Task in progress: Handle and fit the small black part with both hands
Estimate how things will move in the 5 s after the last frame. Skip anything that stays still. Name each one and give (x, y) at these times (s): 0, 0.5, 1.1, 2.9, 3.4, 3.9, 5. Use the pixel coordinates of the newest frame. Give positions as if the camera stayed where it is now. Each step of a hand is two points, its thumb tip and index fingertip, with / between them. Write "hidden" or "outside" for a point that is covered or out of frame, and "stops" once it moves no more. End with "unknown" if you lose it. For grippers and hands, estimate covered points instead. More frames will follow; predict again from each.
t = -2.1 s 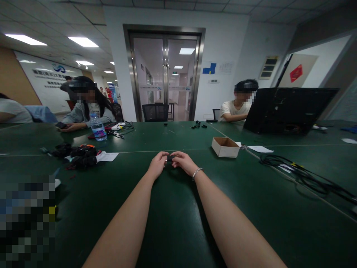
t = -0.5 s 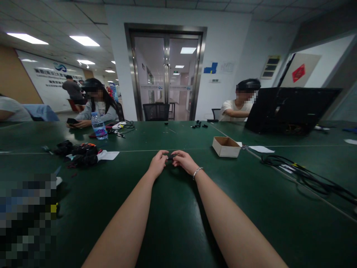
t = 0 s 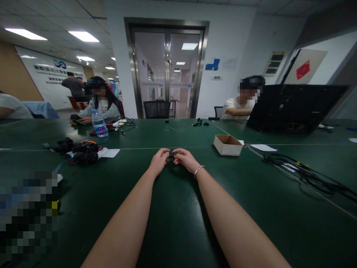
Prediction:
small black plastic part: (171, 156) (171, 157) (170, 158) hidden (130, 188) (168, 161) (170, 152)
right hand: (173, 157)/(173, 153) (172, 158)/(172, 154) (168, 164)/(170, 159) unknown

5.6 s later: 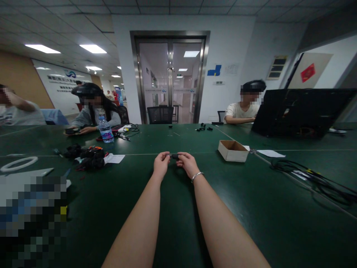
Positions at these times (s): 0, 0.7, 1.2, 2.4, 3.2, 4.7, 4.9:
left hand: (169, 156)/(169, 153) (171, 155)/(171, 155) (170, 153)/(170, 157) (174, 155)/(173, 160) (173, 156)/(173, 154) stops

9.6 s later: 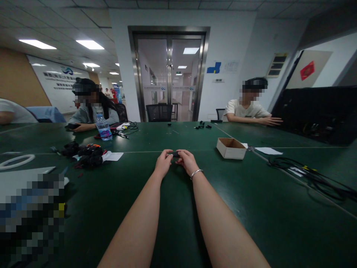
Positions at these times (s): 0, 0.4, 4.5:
left hand: (171, 155)/(172, 152) (169, 153)/(173, 154) (150, 158)/(150, 150)
right hand: (178, 154)/(177, 152) (178, 154)/(176, 152) (181, 171)/(177, 157)

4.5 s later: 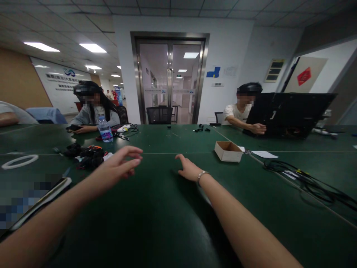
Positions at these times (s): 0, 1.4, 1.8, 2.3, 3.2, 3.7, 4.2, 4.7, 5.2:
left hand: (152, 159)/(151, 152) (171, 160)/(172, 159) (171, 160)/(171, 159) (170, 160)/(171, 159) (169, 155)/(168, 163) stops
right hand: (181, 172)/(176, 158) (173, 166)/(173, 164) (176, 165)/(173, 161) (176, 159)/(177, 156) stops

